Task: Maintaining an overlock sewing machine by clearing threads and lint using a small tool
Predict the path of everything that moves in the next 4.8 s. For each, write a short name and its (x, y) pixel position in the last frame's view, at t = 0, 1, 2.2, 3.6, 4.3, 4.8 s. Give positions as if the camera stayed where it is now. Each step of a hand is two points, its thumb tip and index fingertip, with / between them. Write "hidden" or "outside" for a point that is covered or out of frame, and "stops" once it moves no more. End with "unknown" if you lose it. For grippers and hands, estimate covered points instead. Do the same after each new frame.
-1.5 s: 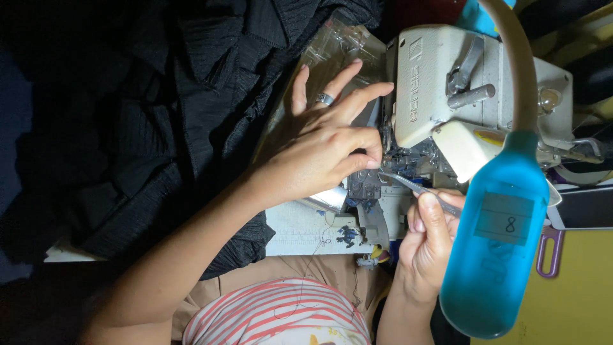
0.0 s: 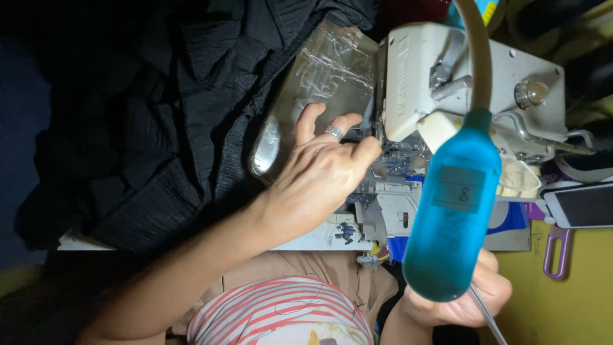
metal tweezers: (485, 313) (476, 293) (479, 290) (442, 228) (438, 235) (435, 240)
left hand: (327, 175)/(360, 164) (328, 157)/(322, 167) (374, 225)/(346, 209) (350, 213)/(371, 226) (361, 214)/(386, 197) (365, 212)/(362, 222)
right hand: (452, 253)/(460, 203) (433, 240)/(445, 226) (430, 251)/(452, 258) (414, 207)/(395, 231) (367, 221)/(366, 222) (380, 232)/(386, 239)

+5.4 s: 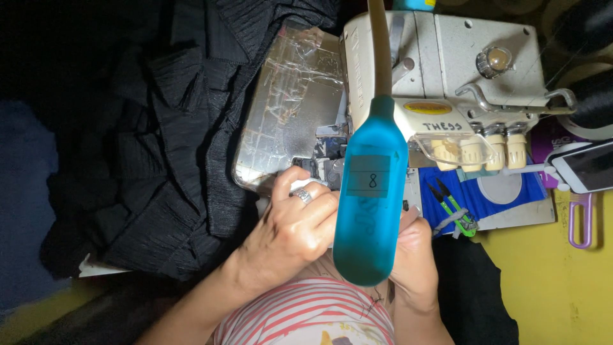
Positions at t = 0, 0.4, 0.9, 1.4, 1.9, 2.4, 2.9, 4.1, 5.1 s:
metal tweezers: (410, 217) (419, 213) (461, 231) (454, 231) (442, 229) (442, 213) (448, 206) (373, 196) (372, 185)
left hand: (331, 201)/(331, 222) (342, 205)/(332, 219) (332, 190)/(338, 198) (335, 190)/(333, 195) (334, 189)/(332, 195) (336, 201)/(336, 164) (311, 168)/(309, 167) (334, 202)/(325, 149) (302, 137)/(297, 143)
right hand: (361, 225)/(392, 245) (379, 212)/(395, 240) (466, 224)/(447, 217) (430, 225)/(454, 221) (420, 222)/(437, 218) (420, 209)/(434, 209) (400, 212)/(414, 214) (379, 201)/(377, 200) (362, 172)/(373, 187)

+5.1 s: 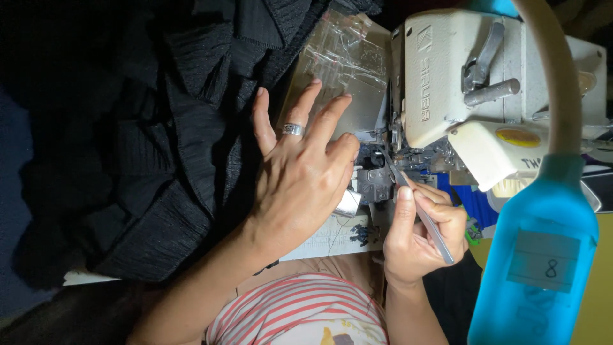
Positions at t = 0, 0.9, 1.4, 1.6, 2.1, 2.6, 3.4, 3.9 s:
metal tweezers: (418, 205) (420, 208) (433, 207) (437, 204) (434, 203) (431, 208) stops
left hand: (349, 147)/(345, 154) (350, 148)/(345, 158) (357, 150)/(368, 136) (375, 176)/(376, 170) (325, 154)/(353, 148) (353, 180)/(375, 180) (341, 178)/(378, 171) (364, 185)/(359, 187)
right hand: (407, 189)/(419, 207) (408, 190)/(417, 206) (420, 190)/(432, 203) (433, 197)/(447, 207) (446, 205)/(453, 207) (445, 210)/(443, 212) (441, 213)/(446, 209) (446, 216)/(447, 212)

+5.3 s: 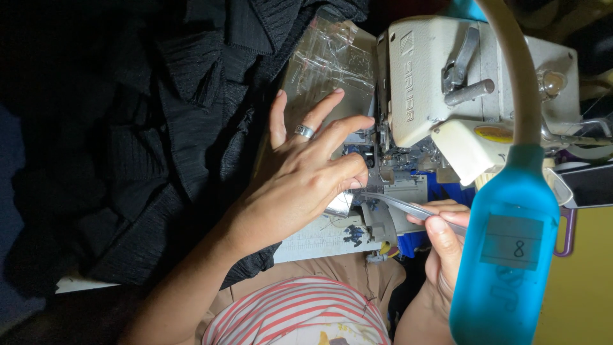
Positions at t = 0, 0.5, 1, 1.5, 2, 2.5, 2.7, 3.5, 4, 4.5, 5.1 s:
metal tweezers: (416, 211) (416, 209) (424, 208) (427, 206) (432, 204) (416, 204) (413, 205) (436, 219) (428, 217) (423, 216) (429, 214)
left hand: (348, 183)/(352, 185) (346, 182)/(350, 186) (340, 173)/(364, 171) (350, 199)/(376, 184) (349, 155)/(338, 156) (334, 139)/(333, 149) (337, 142)/(335, 148) (382, 214)/(378, 197) (379, 197)/(384, 184) (366, 181)/(368, 190) (373, 184)/(380, 180)
right hand: (434, 219)/(439, 212) (436, 220)/(445, 212) (437, 214)/(442, 211) (446, 213)/(451, 209) (434, 203)/(442, 209) (403, 189)/(416, 204) (401, 191)/(413, 204) (451, 214)/(440, 218) (393, 172)/(387, 174) (378, 173)/(374, 173) (447, 211)/(435, 207)

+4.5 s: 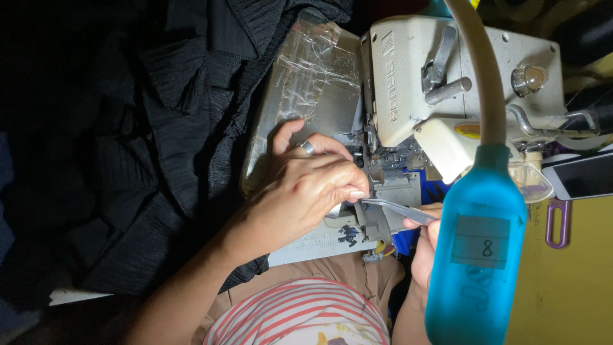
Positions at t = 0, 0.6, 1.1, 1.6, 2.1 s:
metal tweezers: (418, 216) (419, 215) (415, 206) (400, 207) (415, 217)
left hand: (352, 186)/(354, 196) (360, 189)/(365, 185) (340, 171)/(365, 133) (342, 166)/(339, 160) (342, 173)/(353, 155)
right hand: (372, 174)/(367, 174) (436, 211)/(425, 208) (407, 198)/(413, 205) (389, 194)/(401, 205) (407, 208)/(416, 216)

